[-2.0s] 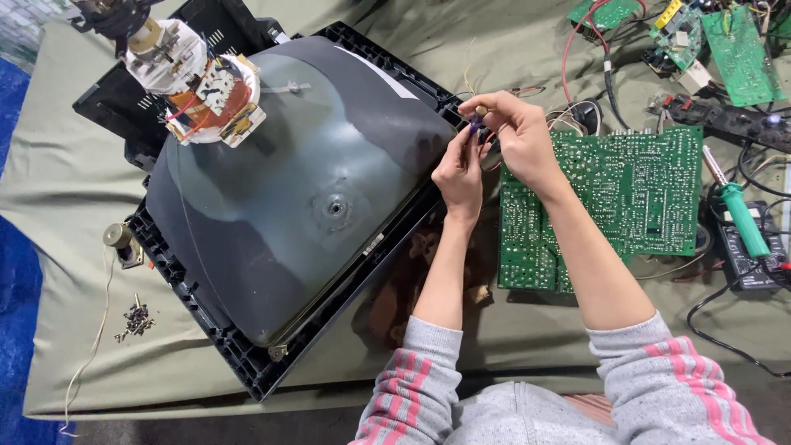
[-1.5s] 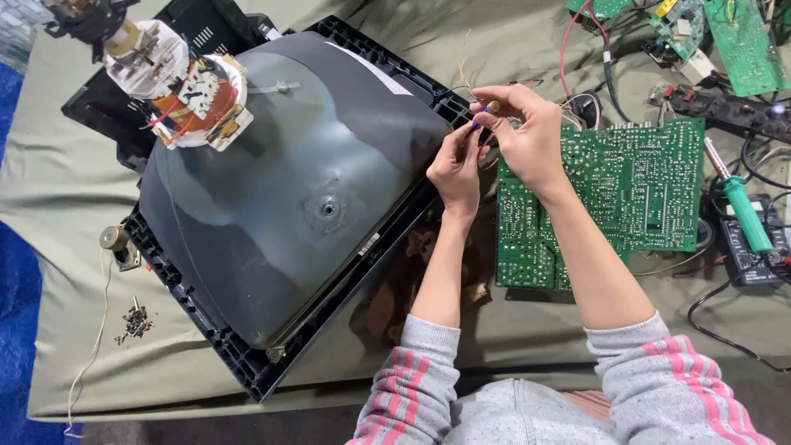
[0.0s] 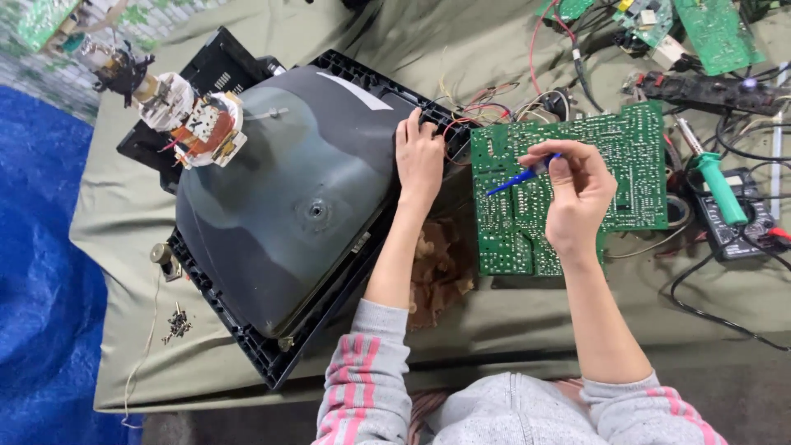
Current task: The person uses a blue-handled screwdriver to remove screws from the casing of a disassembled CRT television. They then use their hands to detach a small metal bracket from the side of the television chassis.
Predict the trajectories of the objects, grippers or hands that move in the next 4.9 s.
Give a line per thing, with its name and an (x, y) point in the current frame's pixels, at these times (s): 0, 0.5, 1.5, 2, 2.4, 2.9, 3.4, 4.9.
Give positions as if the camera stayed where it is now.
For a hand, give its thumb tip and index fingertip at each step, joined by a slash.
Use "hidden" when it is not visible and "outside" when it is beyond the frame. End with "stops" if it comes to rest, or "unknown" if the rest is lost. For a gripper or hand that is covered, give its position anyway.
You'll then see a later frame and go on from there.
blue-handled screwdriver: (522, 177) (582, 186) (489, 135) (425, 115) (417, 121) (405, 132) (410, 125) (419, 121)
left hand: (439, 138)/(438, 139) (442, 148)/(438, 134) (447, 167)/(454, 152) (443, 193)/(445, 180) (442, 187)/(445, 186) (436, 183)/(438, 183) (417, 132)/(409, 100) (431, 130)/(425, 111)
right hand: (557, 151)/(543, 149) (634, 162)/(626, 156) (496, 110)/(509, 96) (423, 89)/(431, 80) (413, 96)/(417, 89) (402, 114)/(397, 110) (419, 111)/(398, 107) (399, 108)/(399, 96)

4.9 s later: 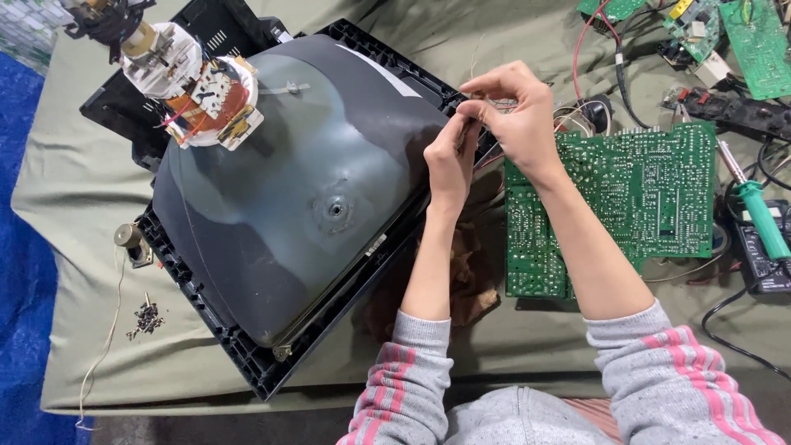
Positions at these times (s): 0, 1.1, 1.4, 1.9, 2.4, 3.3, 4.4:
blue-handled screwdriver: (473, 120) (481, 118) (484, 120) (485, 117) (488, 110) (471, 130) (502, 127)
left hand: (477, 130)/(476, 107) (480, 130)/(479, 111) (482, 132)/(479, 113) (488, 126)/(480, 115) (485, 122)/(467, 81) (479, 133)/(469, 110) (418, 136)/(412, 113)
right hand: (459, 103)/(462, 89) (476, 98)/(482, 63) (490, 97)/(481, 69) (493, 103)/(473, 81) (482, 92)/(498, 76) (483, 118)/(446, 111) (474, 138)/(477, 136)

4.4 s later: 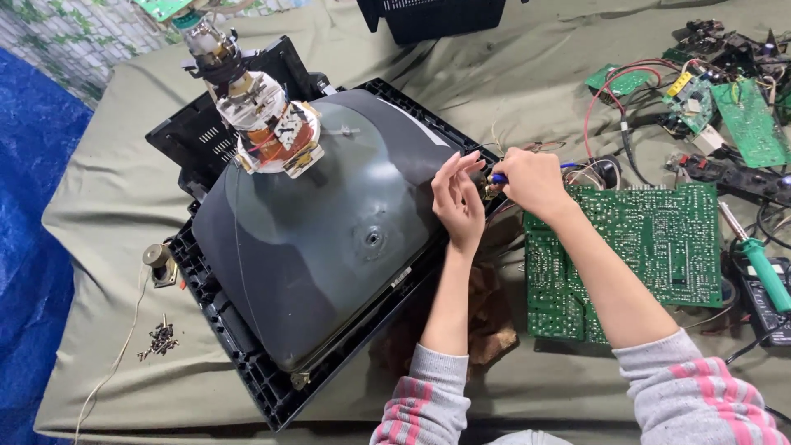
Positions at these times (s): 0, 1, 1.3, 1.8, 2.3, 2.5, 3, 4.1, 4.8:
blue-handled screwdriver: (525, 174) (523, 180) (526, 178) (528, 176) (530, 177) (529, 178) (533, 177) (582, 314) (582, 315)
left hand: (461, 173)/(458, 154) (459, 172)/(464, 154) (466, 170)/(478, 157) (466, 171)/(480, 157) (468, 172)/(480, 159) (470, 171)/(480, 158) (482, 169)/(491, 159) (508, 182)/(503, 183) (511, 185)/(510, 179)
right hand: (499, 182)/(502, 180) (502, 191)/(505, 184) (500, 192)/(504, 183) (502, 189)/(508, 182) (496, 193)/(506, 184) (505, 191)/(508, 185) (511, 185)/(505, 186) (554, 289)/(553, 288) (556, 292)/(553, 289)

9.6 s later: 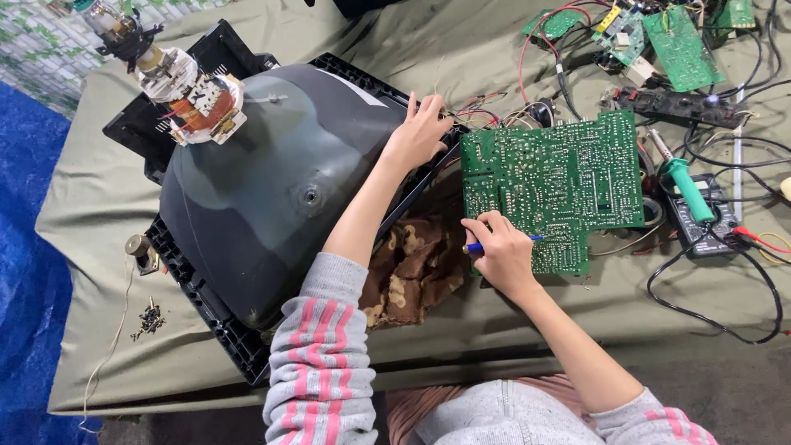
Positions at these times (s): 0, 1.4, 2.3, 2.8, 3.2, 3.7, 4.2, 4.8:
blue-handled screwdriver: (496, 245) (497, 245) (496, 235) (456, 147) (455, 127) (438, 129) stops
left hand: (443, 150)/(441, 127) (443, 134)/(435, 133) (442, 169)/(445, 170) (418, 202)/(420, 199) stops
right hand: (472, 228)/(466, 226) (473, 229)/(467, 226) (483, 226)/(477, 205) (448, 159)/(436, 144) (448, 144)/(443, 135) (428, 146)/(430, 140) (430, 151)/(434, 144) (420, 152)/(435, 138)

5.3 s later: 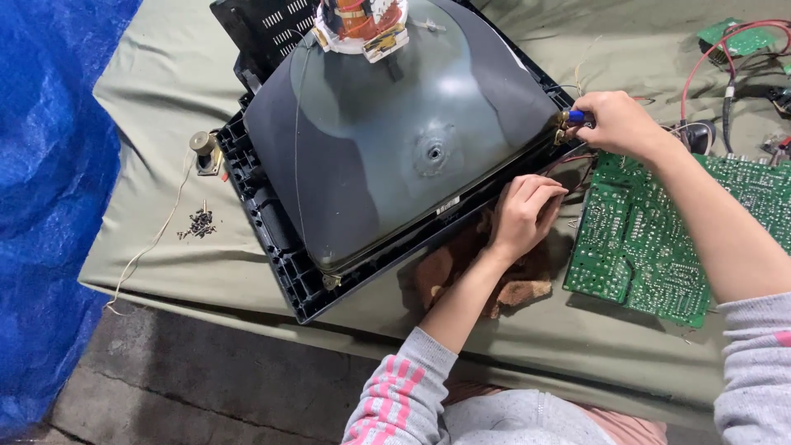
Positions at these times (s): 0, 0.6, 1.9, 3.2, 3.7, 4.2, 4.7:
blue-handled screwdriver: (581, 117) (596, 117) (603, 118) (607, 113) (604, 162) (562, 233) (502, 302)
left hand: (559, 196)/(562, 191) (561, 195)/(563, 192) (560, 196)/(562, 192) (561, 195)/(563, 192) (556, 190)/(545, 166) (511, 199)/(514, 196) (208, 247)/(210, 246)
right hand: (580, 131)/(577, 129) (574, 129)/(576, 128) (573, 128)/(582, 126) (588, 116)/(577, 112) (567, 165)/(569, 168) (538, 219)/(537, 215) (460, 295)/(466, 295)

